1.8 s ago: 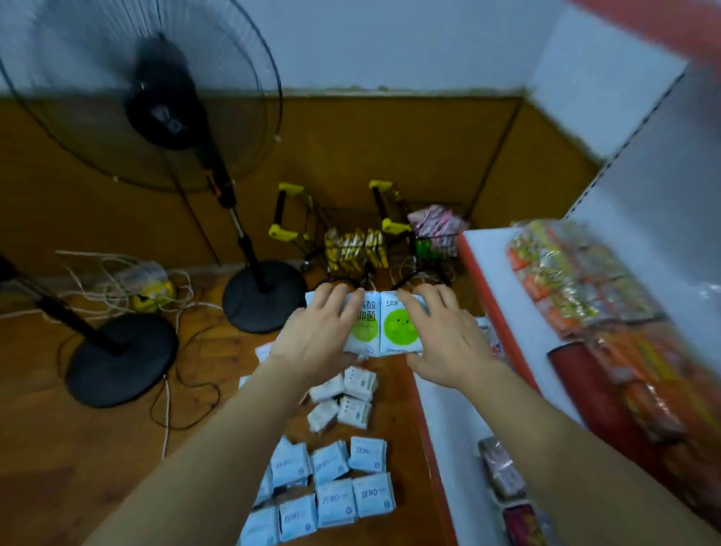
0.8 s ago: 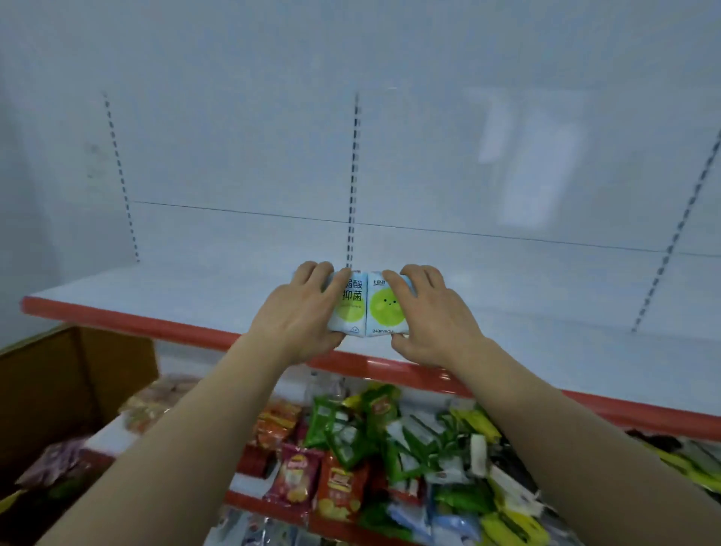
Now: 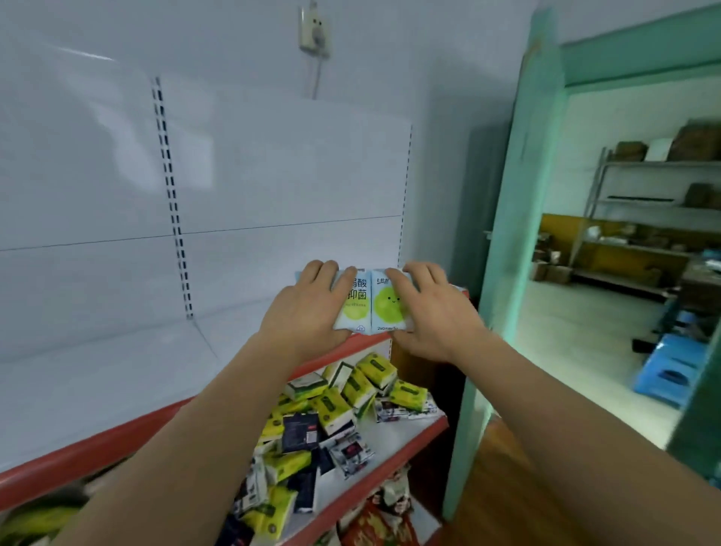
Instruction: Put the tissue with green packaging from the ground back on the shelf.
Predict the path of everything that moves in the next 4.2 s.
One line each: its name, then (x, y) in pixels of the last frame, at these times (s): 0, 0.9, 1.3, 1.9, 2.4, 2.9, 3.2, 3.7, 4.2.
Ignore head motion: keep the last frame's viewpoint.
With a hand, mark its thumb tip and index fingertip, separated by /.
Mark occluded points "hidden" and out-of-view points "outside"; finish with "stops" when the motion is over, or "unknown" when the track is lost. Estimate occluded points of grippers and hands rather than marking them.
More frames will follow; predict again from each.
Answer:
light blue tissue pack with green face: (336, 301) (392, 274) (360, 279) (342, 284) (340, 282) (349, 271) (349, 271) hidden hidden
light blue tissue pack with green face: (407, 299) (452, 257) (419, 257) (399, 258) (400, 255) (402, 256) (402, 256) hidden hidden
left hand: (358, 325)/(350, 263) (420, 282)/(419, 249) (392, 276)/(389, 245) (381, 276)/(371, 250) (382, 274)/(372, 244) (365, 267)/(347, 247) (339, 282)/(313, 259) (231, 464)/(139, 462) unknown
right hand: (389, 328)/(391, 264) (440, 271)/(439, 241) (411, 271)/(407, 246) (392, 270)/(385, 249) (393, 266)/(386, 244) (379, 261)/(365, 243) (348, 283)/(329, 254) (244, 447)/(180, 401) outside

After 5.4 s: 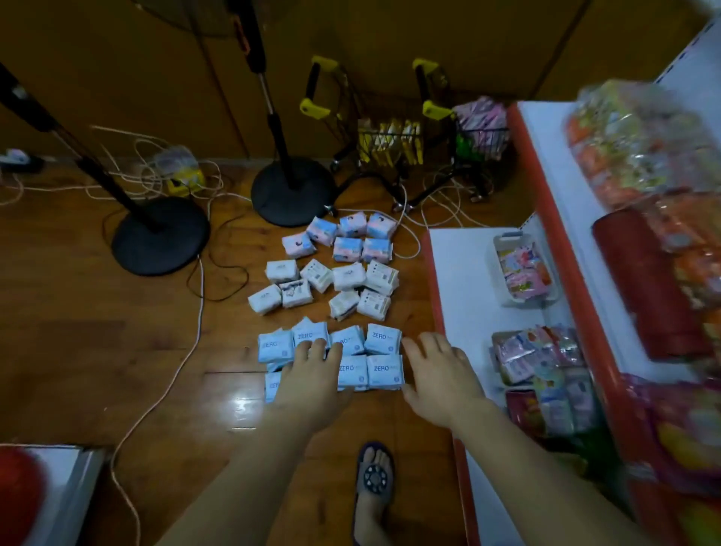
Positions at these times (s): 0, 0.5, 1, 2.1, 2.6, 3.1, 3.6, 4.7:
light blue tissue pack with green face: (350, 370) (350, 370) (351, 371) (381, 147) hidden hidden hidden hidden
light blue tissue pack with green face: (385, 370) (385, 370) (384, 369) (471, 154) hidden hidden hidden hidden
left hand: (354, 384)/(338, 342) (349, 374)/(344, 343) (350, 380)/(355, 352) (384, 174)/(408, 100) unknown
right hand: (401, 379)/(404, 335) (378, 374)/(382, 342) (381, 381)/(374, 353) (452, 186)/(455, 111) unknown

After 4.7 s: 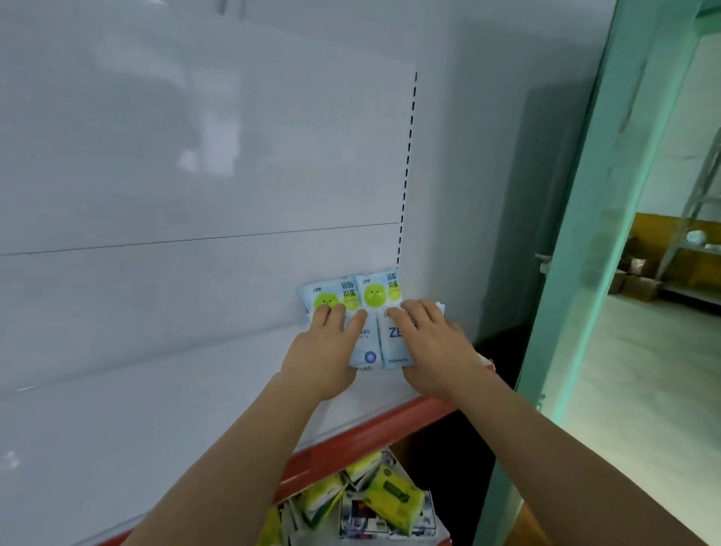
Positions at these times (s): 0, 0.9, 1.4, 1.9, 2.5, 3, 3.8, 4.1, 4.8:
light blue tissue pack with green face: (349, 342) (360, 330) (357, 318) (348, 314) (352, 310) (352, 310) (367, 308) (356, 314) hidden
light blue tissue pack with green face: (411, 337) (398, 318) (403, 332) (403, 332) (419, 319) (420, 303) (411, 297) (426, 298) hidden
left hand: (357, 362)/(360, 307) (362, 358)/(340, 315) (341, 290)/(333, 301) (333, 305)/(306, 290) (411, 333)/(394, 310) (398, 295)/(390, 312) (357, 317)/(343, 314) (306, 355)/(273, 337) unknown
right hand: (408, 362)/(392, 309) (386, 338)/(364, 298) (364, 293)/(362, 295) (358, 300)/(349, 279) (426, 336)/(408, 305) (422, 301)/(415, 285) (406, 282)/(403, 268) (348, 309)/(333, 289) unknown

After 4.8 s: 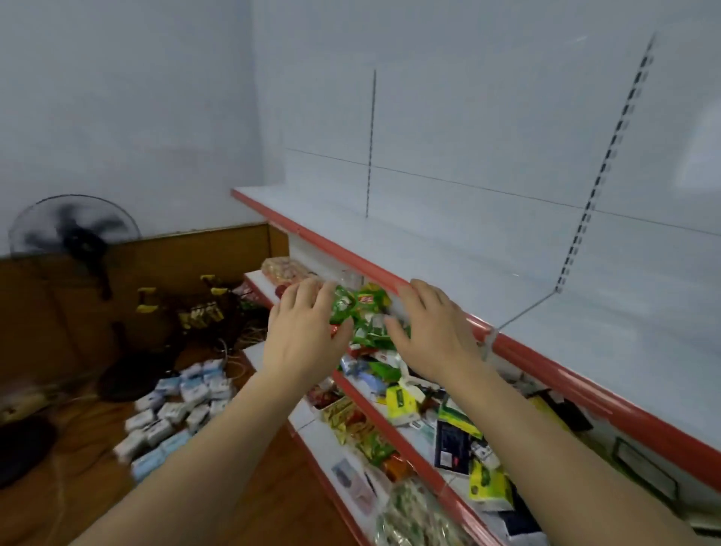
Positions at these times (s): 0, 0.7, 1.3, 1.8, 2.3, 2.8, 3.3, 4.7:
light blue tissue pack with green face: hidden (218, 453) (218, 453) (218, 453) (218, 453) (218, 453) (207, 412) (232, 229)
light blue tissue pack with green face: hidden (242, 438) (242, 438) (242, 438) (242, 438) (240, 437) (231, 397) (251, 223)
left hand: (350, 313)/(331, 279) (196, 301)/(178, 284) (171, 328)/(159, 317) (201, 372)/(190, 366) (219, 439)/(209, 431) (218, 458)/(218, 441) (209, 417)/(209, 399) (228, 243)/(237, 215)
right hand: (389, 312)/(399, 282) (225, 288)/(231, 272) (196, 319)/(202, 307) (215, 366)/(218, 353) (235, 431)/(233, 416) (243, 445)/(236, 432) (235, 406)/(229, 395) (258, 247)/(265, 219)

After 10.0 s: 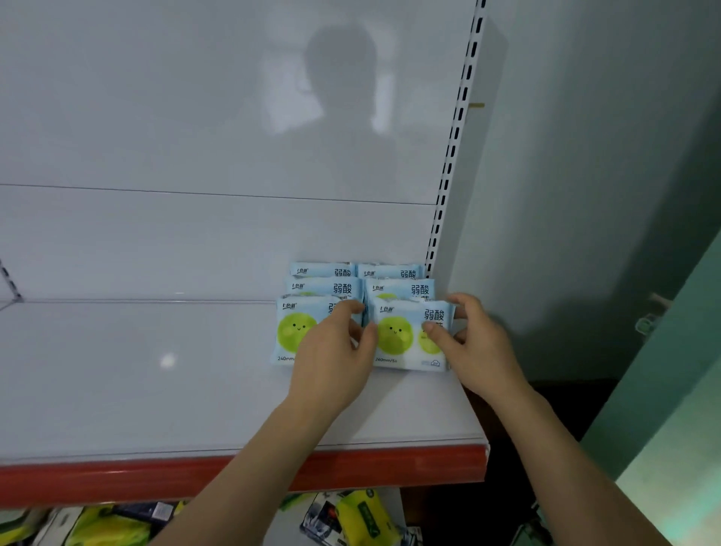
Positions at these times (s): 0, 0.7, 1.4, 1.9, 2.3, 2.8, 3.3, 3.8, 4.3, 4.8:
left hand: (370, 321)/(362, 304) (176, 391)/(158, 353) unknown
right hand: (426, 324)/(445, 298) (245, 353)/(259, 314) unknown

